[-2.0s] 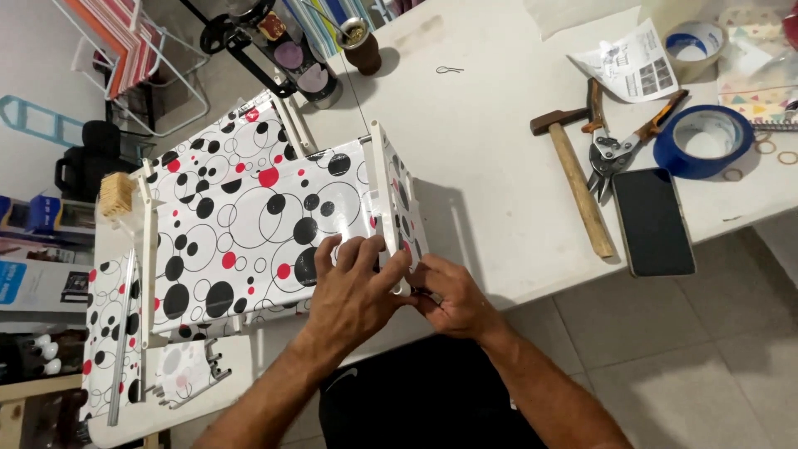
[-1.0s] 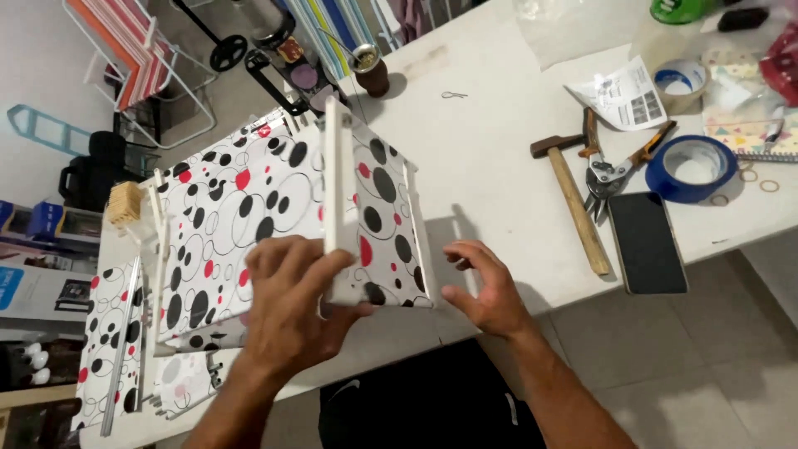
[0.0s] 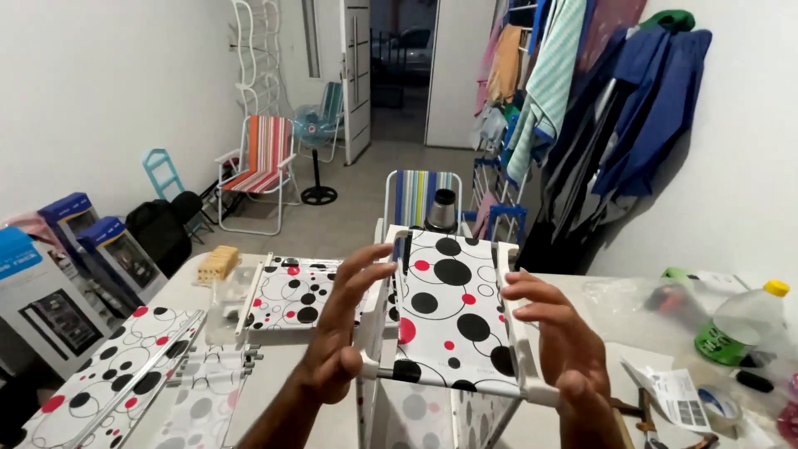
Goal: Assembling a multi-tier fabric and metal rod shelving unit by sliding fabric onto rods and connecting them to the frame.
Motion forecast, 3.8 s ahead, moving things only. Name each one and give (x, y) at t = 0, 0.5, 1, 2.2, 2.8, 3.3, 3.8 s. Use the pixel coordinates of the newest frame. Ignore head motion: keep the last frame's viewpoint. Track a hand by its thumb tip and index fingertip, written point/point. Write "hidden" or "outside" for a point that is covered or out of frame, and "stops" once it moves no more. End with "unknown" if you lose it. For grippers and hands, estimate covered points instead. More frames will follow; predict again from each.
partly assembled polka-dot shelving unit: (449, 337) (433, 335) (469, 370) (495, 330) (461, 382) (441, 377) (456, 374)
left hand: (345, 362)/(389, 275) (332, 362)/(393, 275) (379, 259)/(396, 241) (424, 337)/(431, 332) (376, 392)/(377, 345) (336, 428)/(431, 348) (321, 279)/(343, 248)
right hand: (573, 379)/(518, 320) (580, 372)/(501, 313) (527, 277)/(528, 259) outside (545, 342)/(545, 334) outside/(522, 401) (644, 286)/(610, 258)

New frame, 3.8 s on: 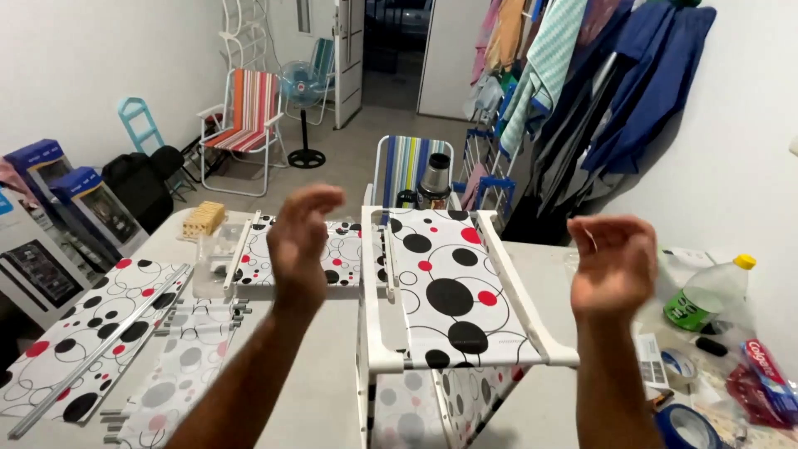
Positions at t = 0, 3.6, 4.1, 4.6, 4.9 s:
partly assembled polka-dot shelving unit: (449, 322) hidden (382, 331) stops
small polka-dot fabric panel with two rods: (181, 370) (209, 263) (362, 164) (435, 247) (448, 276)
left hand: (322, 225)/(343, 199) (181, 220)/(189, 211) (334, 133)/(345, 124) (391, 230)/(390, 155) (424, 292)/(417, 225)

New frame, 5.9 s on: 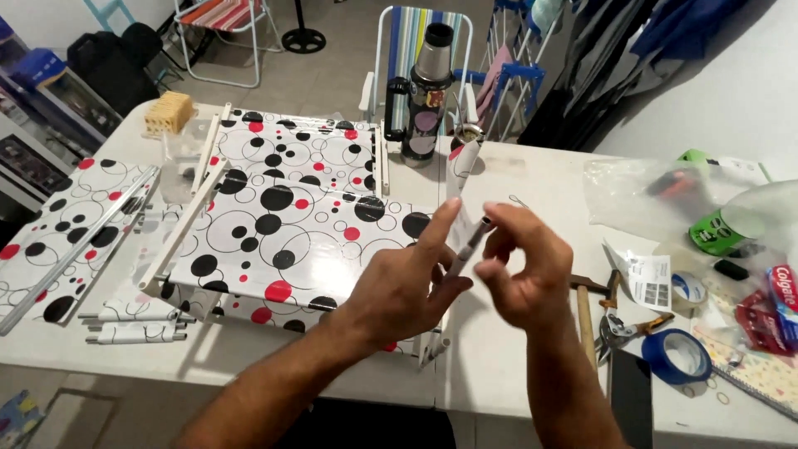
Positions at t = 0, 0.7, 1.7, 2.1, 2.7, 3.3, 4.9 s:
partly assembled polka-dot shelving unit: (299, 256) (323, 260) (316, 254) stops
small polka-dot fabric panel with two rods: (461, 206) (487, 234) (490, 228) (491, 226) (490, 226) (487, 225) (493, 237)
left hand: (464, 277)/(453, 202) (482, 329)/(487, 304) (494, 333)/(483, 300) (491, 330)/(483, 298) (490, 330)/(483, 297) (491, 331)/(484, 296) (507, 135)/(514, 159)
right hand: (473, 261)/(489, 199) (522, 275)/(553, 234) (521, 291)/(542, 255) (507, 296)/(537, 263) (509, 290)/(547, 254) (518, 288)/(538, 264) (494, 319)/(502, 315)

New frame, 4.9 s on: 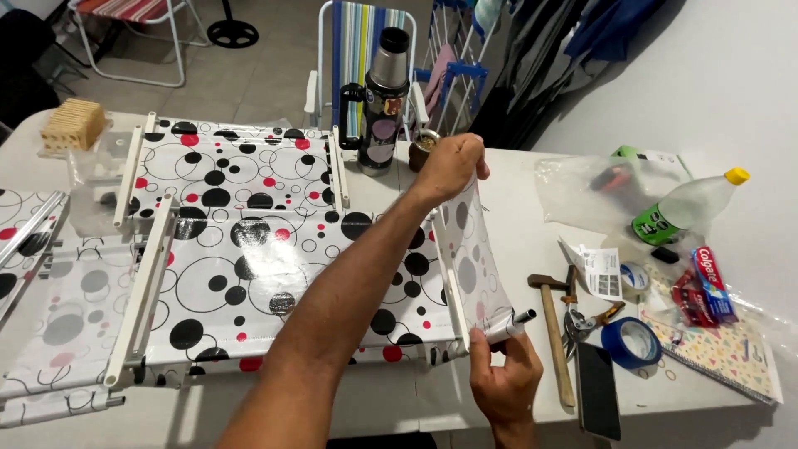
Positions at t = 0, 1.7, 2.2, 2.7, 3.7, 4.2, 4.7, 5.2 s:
small polka-dot fabric panel with two rods: (474, 256) hidden (503, 257) stops
small polka-dot fabric panel with two rods: (69, 318) (109, 302) (42, 250) (35, 186) (172, 186) (227, 184) (231, 180) (220, 193)
left hand: (477, 147)/(484, 170) (88, 373)/(97, 356) outside outside outside/(141, 233) (212, 304)/(201, 226) (241, 297)/(154, 242) (204, 292)/(194, 306)

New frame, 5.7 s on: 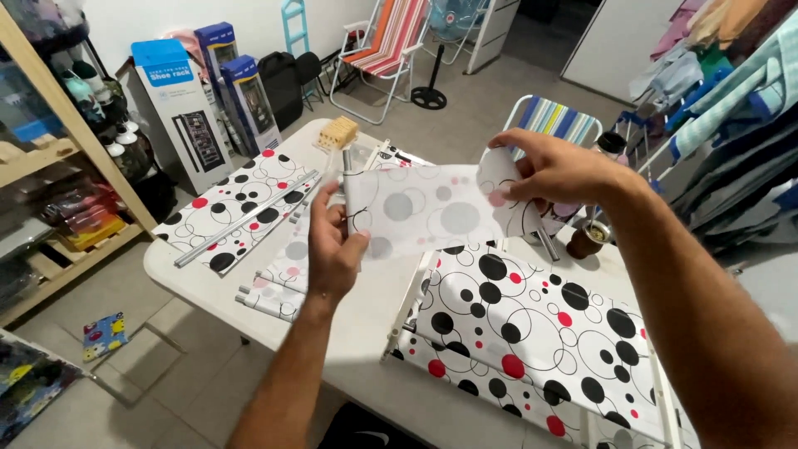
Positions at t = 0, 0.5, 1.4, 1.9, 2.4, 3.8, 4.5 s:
small polka-dot fabric panel with two rods: (430, 206) (403, 195) (415, 211) (421, 209) (426, 221) (437, 231) (432, 244)
left hand: (363, 234)/(336, 187) (350, 224)/(325, 135) (382, 251)/(377, 175) (389, 258)/(389, 190) (397, 270)/(404, 205) (405, 301)/(421, 266) (403, 304)/(412, 272)
right hand: (514, 197)/(495, 145) (474, 175)/(478, 132) (452, 178)/(461, 149) (453, 179)/(463, 150) (449, 184)/(459, 155) (456, 188)/(462, 158) (457, 190)/(457, 160)

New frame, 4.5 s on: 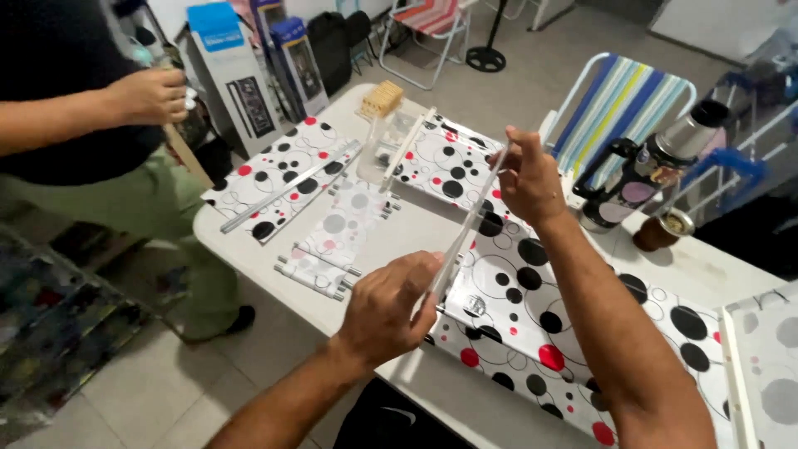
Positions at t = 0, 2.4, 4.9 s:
small polka-dot fabric panel with two rods: (471, 224) (468, 173) (468, 173)
polka-dot shelf with white plastic ends: (455, 165) (481, 167) outside
left hand: (432, 290)/(443, 258) (404, 150)/(393, 152) outside

